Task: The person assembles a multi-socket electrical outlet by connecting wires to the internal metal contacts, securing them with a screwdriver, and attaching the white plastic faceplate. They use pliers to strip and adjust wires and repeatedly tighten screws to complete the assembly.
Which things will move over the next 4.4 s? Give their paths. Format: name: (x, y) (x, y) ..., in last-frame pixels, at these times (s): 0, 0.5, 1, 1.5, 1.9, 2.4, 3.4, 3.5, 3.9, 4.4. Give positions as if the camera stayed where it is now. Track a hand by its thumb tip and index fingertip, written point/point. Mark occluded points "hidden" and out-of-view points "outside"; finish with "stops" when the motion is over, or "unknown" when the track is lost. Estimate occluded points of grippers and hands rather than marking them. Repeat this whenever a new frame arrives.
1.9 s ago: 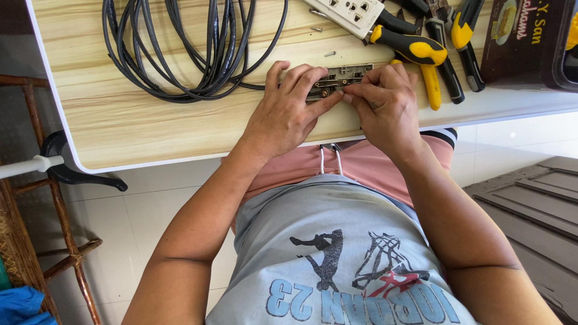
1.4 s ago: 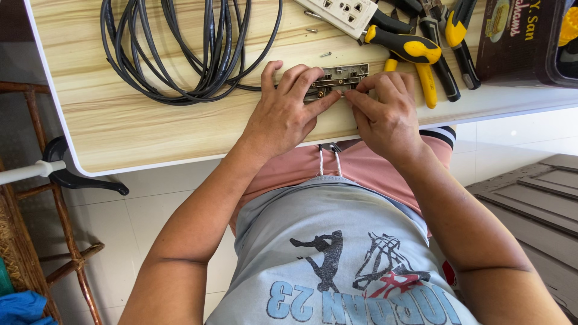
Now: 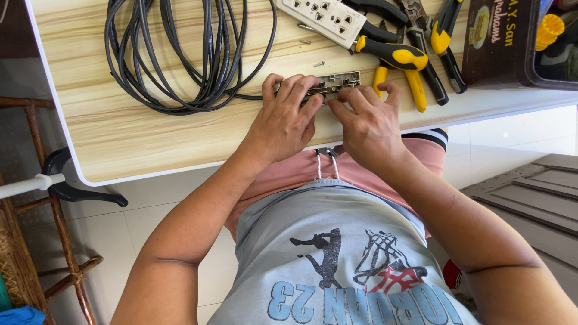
black and yellow utility knife: (446, 22) (446, 22) (446, 22) (446, 22) (446, 22) (446, 22) (415, 96) (412, 93) (413, 72) (412, 75)
left hand: (309, 120)/(320, 98) (323, 109)/(325, 80) (320, 105)/(329, 77) (328, 108)/(329, 78) (332, 106)/(330, 78) (333, 108)/(330, 80) stops
right hand: (349, 116)/(331, 102) (386, 71)/(383, 66) (347, 83)/(345, 75) (365, 70)/(363, 64) (415, 76)/(421, 81) (434, 64)/(436, 67) (431, 106)/(442, 81) (428, 100)/(431, 80) (441, 58)/(433, 61) (445, 58)/(435, 63)

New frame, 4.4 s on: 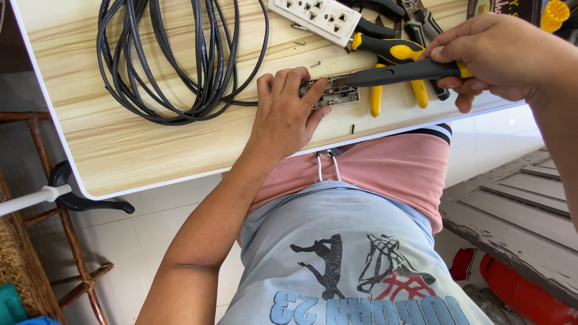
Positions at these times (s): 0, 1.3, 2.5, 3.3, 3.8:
black and yellow utility knife: (408, 72) (407, 69) (402, 65) stops
right hand: (442, 53)/(432, 58) (423, 56)/(424, 59) (419, 56)/(421, 49) (414, 53)/(420, 47) (416, 66)/(420, 49)

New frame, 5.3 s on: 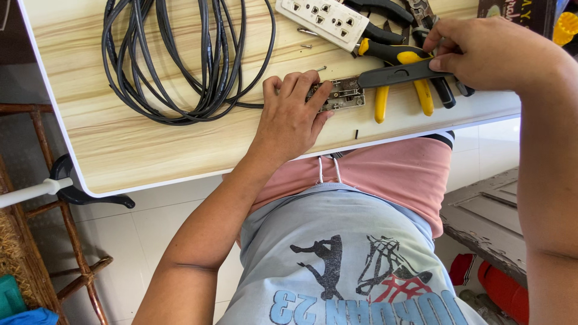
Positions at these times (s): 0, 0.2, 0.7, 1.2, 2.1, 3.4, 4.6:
black and yellow utility knife: (411, 72) (407, 71) (417, 27) (405, 32) stops
left hand: (332, 114)/(328, 86) (332, 115)/(328, 85) (332, 114)/(327, 87) (330, 115)/(317, 77) (324, 101)/(312, 85) (348, 66)/(347, 64) (327, 99)/(330, 79)
right hand: (438, 63)/(434, 47) (429, 69)/(426, 53) (450, 51)/(451, 40) (376, 60)/(376, 60) (386, 92)/(389, 94) (359, 72)/(365, 66) (342, 76)/(346, 71)

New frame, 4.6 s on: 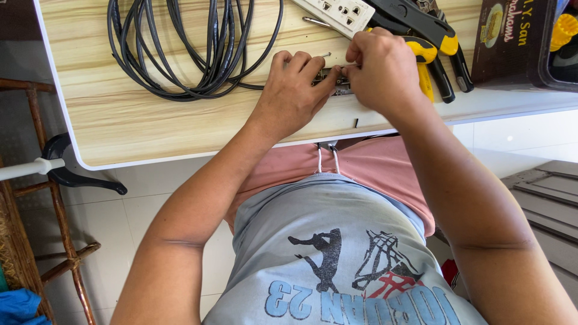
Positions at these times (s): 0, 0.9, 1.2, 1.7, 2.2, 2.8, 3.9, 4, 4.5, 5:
white outlet faceplate: (336, 10) (336, 10) (336, 10) (336, 10) (336, 10) (329, 5) (360, 95) (360, 93) (352, 100) (353, 99)
outlet base with metal contacts: (336, 83) (336, 84) (338, 88) (350, 80) stops
left hand: (332, 89)/(337, 69) (342, 107)/(339, 83) (340, 109)/(339, 71) (317, 80)/(306, 77) (274, 99)/(266, 101) (267, 96)/(260, 105) (345, 67)/(338, 62) (321, 46)/(324, 52) (339, 83)/(329, 63) (308, 63)/(322, 57)
right hand: (348, 67)/(353, 62) (354, 78)/(354, 69) (358, 70)/(354, 65) (416, 81)/(425, 82) (414, 72)/(424, 67) (344, 35)/outside (357, 118)/(387, 85) (359, 120)/(390, 86) (352, 124)/(374, 96) (344, 134)/(368, 90)

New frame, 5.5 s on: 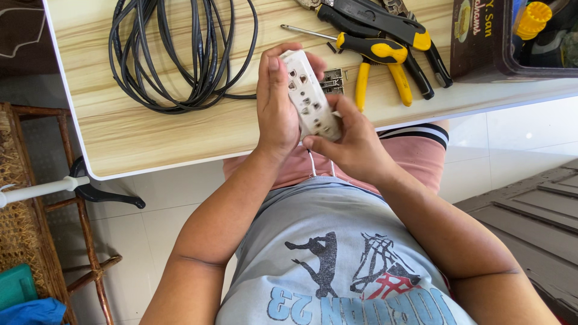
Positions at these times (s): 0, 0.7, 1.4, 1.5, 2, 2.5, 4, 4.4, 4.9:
white outlet faceplate: (310, 97) (314, 111) (310, 106) (310, 105) (309, 105) (299, 101) (290, 86) (294, 86) (298, 88)
left hand: (272, 61)/(295, 50) (287, 71)/(312, 65) (276, 64)/(301, 52) (276, 64)/(300, 51) (287, 78)/(304, 61) (266, 75)/(286, 56) (284, 111)/(261, 60) (282, 109)/(271, 63) (283, 114)/(273, 78)
right hand: (310, 135)/(314, 104) (330, 106)/(322, 118) (328, 103)/(320, 97) (322, 111)/(317, 103) (321, 109)/(315, 106) (353, 106)/(342, 102) (321, 101)/(305, 72) (323, 106)/(309, 66) (327, 110)/(314, 74)

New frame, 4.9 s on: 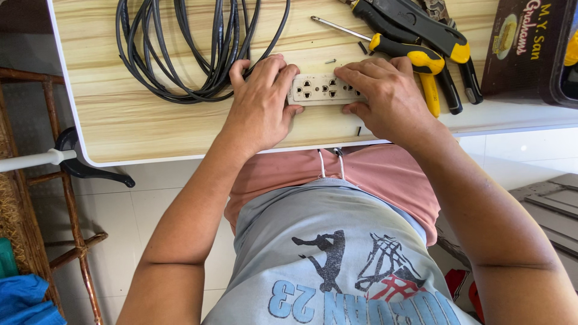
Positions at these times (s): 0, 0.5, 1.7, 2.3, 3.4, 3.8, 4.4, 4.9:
white outlet faceplate: (329, 88) (329, 89) (333, 88) (315, 90) (334, 86) stops
left hand: (300, 111)/(295, 72) (323, 111)/(319, 60) (327, 108)/(314, 72) (328, 108)/(311, 70) (326, 107)/(317, 76) (323, 112)/(321, 92) (324, 113)/(319, 95) (326, 109)/(319, 78)
right hand: (348, 111)/(340, 73) (343, 111)/(336, 72) (338, 60)/(340, 59) (324, 88)/(326, 85) (395, 97)/(402, 90) (359, 108)/(361, 82) (383, 98)/(391, 75) (384, 81)/(381, 77)

